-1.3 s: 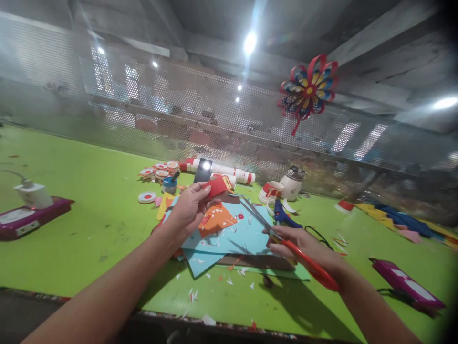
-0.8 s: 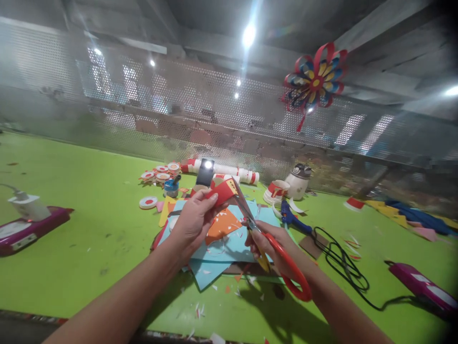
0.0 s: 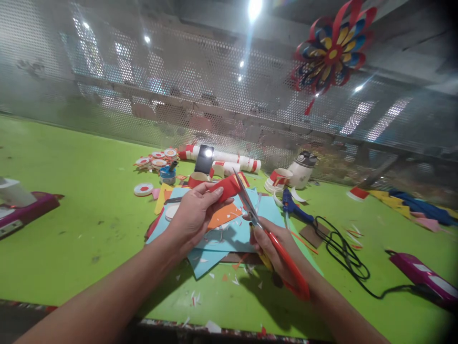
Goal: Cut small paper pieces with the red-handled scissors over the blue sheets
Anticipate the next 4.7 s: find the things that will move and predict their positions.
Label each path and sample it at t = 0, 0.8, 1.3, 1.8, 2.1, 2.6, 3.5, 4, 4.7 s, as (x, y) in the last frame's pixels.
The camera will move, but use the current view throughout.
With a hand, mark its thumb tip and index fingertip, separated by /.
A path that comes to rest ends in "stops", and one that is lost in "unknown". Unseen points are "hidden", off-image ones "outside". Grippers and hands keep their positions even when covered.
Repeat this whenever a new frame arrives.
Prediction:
red-handled scissors: (265, 232) (264, 234) (265, 230) (279, 220) (274, 222) (281, 223) (271, 227) (272, 227) (269, 235)
small red paper piece: (228, 188) (227, 189) (228, 190) (247, 226) (247, 224) (252, 215) (237, 198) (235, 196) (233, 197)
left hand: (226, 190)/(222, 188) (226, 191)/(224, 189) (226, 191)/(224, 188) (251, 231)/(251, 205) (247, 226)/(245, 200) (249, 216)/(250, 218) (237, 198)/(238, 201) (235, 198)/(237, 197) (238, 202)/(238, 198)
right hand: (254, 227)/(251, 239) (253, 229)/(249, 239) (258, 223)/(260, 241) (262, 222)/(258, 210) (257, 230)/(254, 213) (259, 224)/(263, 203) (269, 219)/(261, 243) (267, 223)/(264, 243) (260, 237)/(256, 243)

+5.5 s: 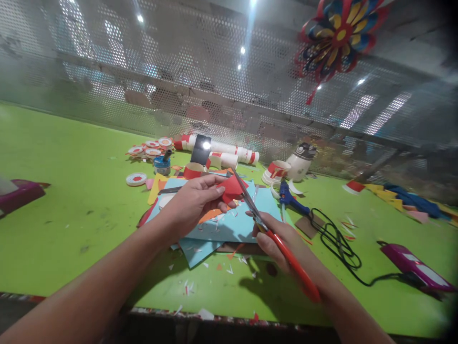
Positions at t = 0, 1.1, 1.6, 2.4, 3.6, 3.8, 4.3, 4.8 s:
left hand: (233, 189)/(238, 186) (235, 190)/(238, 189) (236, 191)/(238, 192) (236, 191)/(234, 195) (233, 188)/(232, 192) (234, 189)/(233, 193) (234, 191)/(234, 198) (234, 193)/(234, 192)

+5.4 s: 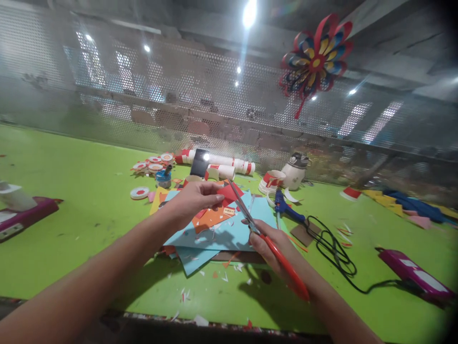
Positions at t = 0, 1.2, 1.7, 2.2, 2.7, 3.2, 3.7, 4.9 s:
small red paper piece: (228, 194) (223, 196) (216, 192) (221, 207) stops
left hand: (228, 198)/(229, 196) (220, 200)/(219, 199) (215, 196)/(210, 188) (219, 209)/(217, 207) stops
right hand: (248, 235)/(242, 229) (241, 242)/(244, 223) (247, 238)/(243, 226) (250, 249)/(245, 249) (249, 253)/(240, 243) (244, 253)/(246, 249) (245, 255)/(246, 252) (248, 252)/(240, 243)

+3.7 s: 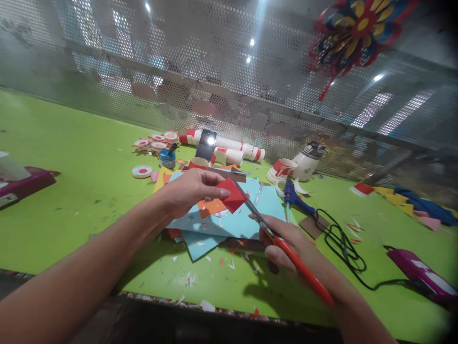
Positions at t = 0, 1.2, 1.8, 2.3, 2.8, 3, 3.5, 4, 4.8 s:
red-handled scissors: (273, 237) (273, 236) (273, 237) (275, 232) (283, 216) (289, 216) (292, 214) (285, 212) (283, 221)
small red paper piece: (232, 195) (231, 196) (231, 196) (230, 195) (236, 189) (245, 196) (256, 213) (250, 222) (227, 173)
left hand: (234, 197)/(231, 194) (231, 197)/(231, 195) (232, 197)/(230, 196) (233, 196)/(228, 195) (232, 183)/(231, 191) (239, 192)/(236, 201) (242, 193)/(243, 209) (251, 207)/(237, 225) (227, 171)/(228, 175)
right hand: (261, 249)/(258, 244) (266, 248)/(252, 235) (261, 244)/(248, 229) (260, 232)/(254, 227) (274, 212)/(273, 227) (274, 214)/(267, 200) (270, 217)/(267, 197) (264, 226)/(262, 203) (283, 224)/(263, 220)

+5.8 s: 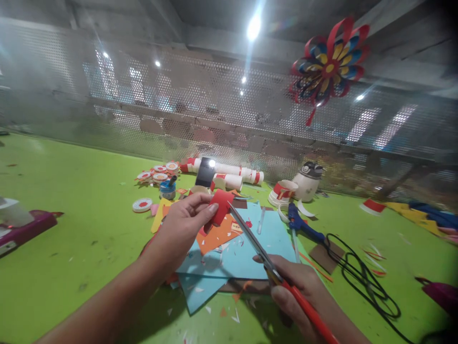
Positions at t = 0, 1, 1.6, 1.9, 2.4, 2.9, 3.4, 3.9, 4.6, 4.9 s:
small red paper piece: (219, 207) (225, 212) (231, 224) (231, 226) (231, 227) (231, 227) (231, 228) (228, 229) (221, 209) (231, 224)
left hand: (220, 205)/(223, 207) (224, 212)/(230, 206) (230, 223)/(234, 225) (232, 224)/(236, 228) (232, 225)/(236, 229) (233, 228)/(236, 228) (233, 228)/(234, 230) (230, 228)/(231, 230) (225, 209)/(223, 210) (233, 223)/(232, 229)
right hand: (269, 287)/(253, 267) (265, 289)/(255, 264) (267, 292)/(258, 274) (268, 291)/(262, 284) (270, 292)/(259, 279) (268, 289)/(264, 288) (268, 290)/(264, 288) (265, 283)/(257, 280) (268, 283)/(261, 266) (264, 292)/(259, 277)

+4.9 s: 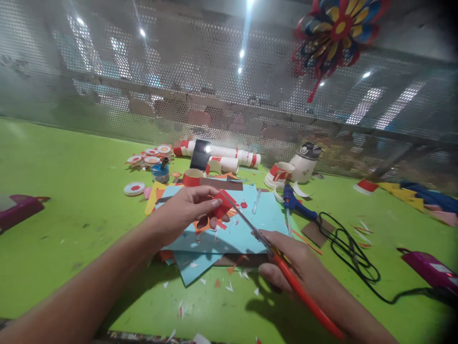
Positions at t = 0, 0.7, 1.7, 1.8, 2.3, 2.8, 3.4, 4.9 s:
red-handled scissors: (276, 255) (274, 257) (272, 257) (272, 257) (272, 258) (271, 258) (272, 257) (274, 245)
small red paper piece: (223, 204) (224, 205) (222, 207) (223, 207) (222, 206) (221, 207) (222, 208) (212, 191)
left hand: (225, 202)/(224, 208) (225, 203)/(223, 212) (223, 206)/(223, 212) (223, 205)/(223, 212) (223, 206)/(224, 211) (223, 205)/(224, 212) (223, 206)/(221, 213) (217, 190)/(215, 190)
right hand: (255, 265)/(251, 252) (255, 268)/(250, 246) (256, 264)/(249, 252) (256, 265)/(249, 250) (255, 267)/(246, 246) (256, 267)/(247, 252) (255, 265)/(249, 253) (259, 243)/(257, 245)

